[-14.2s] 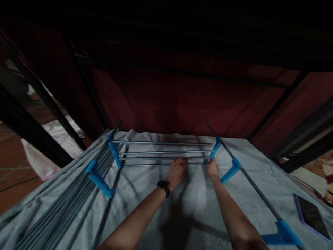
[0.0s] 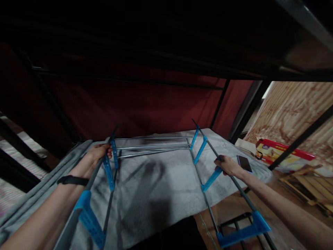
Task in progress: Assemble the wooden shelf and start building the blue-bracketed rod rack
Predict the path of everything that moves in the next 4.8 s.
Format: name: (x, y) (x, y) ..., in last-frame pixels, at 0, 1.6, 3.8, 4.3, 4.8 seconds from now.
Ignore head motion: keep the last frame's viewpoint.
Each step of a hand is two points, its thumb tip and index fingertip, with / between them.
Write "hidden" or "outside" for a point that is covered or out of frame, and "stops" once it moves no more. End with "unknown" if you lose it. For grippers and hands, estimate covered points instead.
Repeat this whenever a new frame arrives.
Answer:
rack side frame with blue brackets: (212, 178) (213, 180) (220, 186) stops
rack side frame with blue brackets: (108, 174) (113, 173) (104, 176) (105, 176) (115, 167)
left hand: (113, 147)/(113, 148) (116, 151)/(114, 150) (101, 155)/(97, 150) (105, 148)/(97, 149) (159, 135)/(157, 129)
right hand: (216, 162)/(216, 165) (212, 162)/(215, 151) (205, 147)/(202, 142) (204, 146)/(202, 142) (199, 139)/(198, 135)

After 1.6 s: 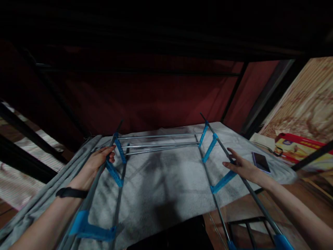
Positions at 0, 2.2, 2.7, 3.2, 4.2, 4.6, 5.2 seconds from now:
rack side frame with blue brackets: (224, 181) (232, 188) (230, 187) (231, 186) (210, 151) (210, 152) (207, 153)
rack side frame with blue brackets: (113, 174) (107, 174) (108, 174) (115, 167) (115, 167) (106, 166) (104, 165)
set of metal cross rods: (161, 145) (158, 143) (161, 142) (161, 142) (155, 142) (151, 142) (150, 141)
left hand: (118, 149)/(116, 147) (104, 152)/(101, 147) (107, 145)/(101, 146) (163, 131)/(161, 124) (188, 132)/(188, 132) (186, 131)/(187, 131) (185, 132)/(187, 131)
right hand: (224, 162)/(227, 149) (215, 144)/(211, 138) (214, 143)/(211, 138) (209, 134)/(207, 130) (205, 129)/(204, 127) (203, 129)/(201, 128) (200, 130)/(199, 129)

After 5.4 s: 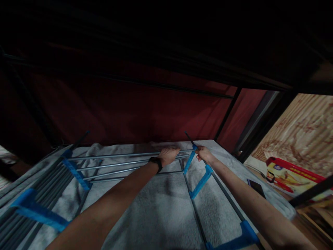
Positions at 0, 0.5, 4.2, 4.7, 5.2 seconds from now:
rack side frame with blue brackets: (201, 183) (199, 183) (219, 210) (223, 212) (224, 212)
rack side frame with blue brackets: (41, 213) (42, 213) outside outside hidden
set of metal cross rods: (133, 163) (129, 164) (143, 182) (145, 185) (146, 186)
left hand: (178, 154)/(180, 152) (174, 155)/(177, 154) (72, 172)/(69, 165) (80, 171)/(73, 168) (140, 182)/(148, 174)
right hand: (195, 153)/(192, 151) (193, 155)/(189, 150) (203, 160)/(204, 160) (207, 155)/(206, 159) (221, 133)/(219, 133)

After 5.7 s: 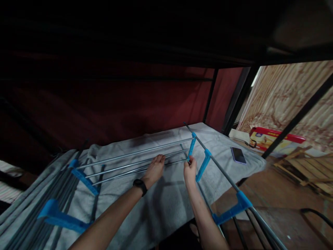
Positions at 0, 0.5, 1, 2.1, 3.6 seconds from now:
rack side frame with blue brackets: (63, 219) (97, 164) (107, 155) (116, 145) (119, 142)
set of metal cross rods: (140, 162) (140, 162) (139, 160) (134, 162) (132, 164)
left hand: (162, 164)/(166, 157) (172, 156)/(176, 152) (175, 152)/(178, 149) (185, 149)/(186, 147) (184, 148)/(185, 151)
right hand: (186, 163)/(189, 157) (190, 151)/(190, 147) (190, 151)/(189, 147) (187, 149)/(186, 146) (186, 149)/(187, 145)

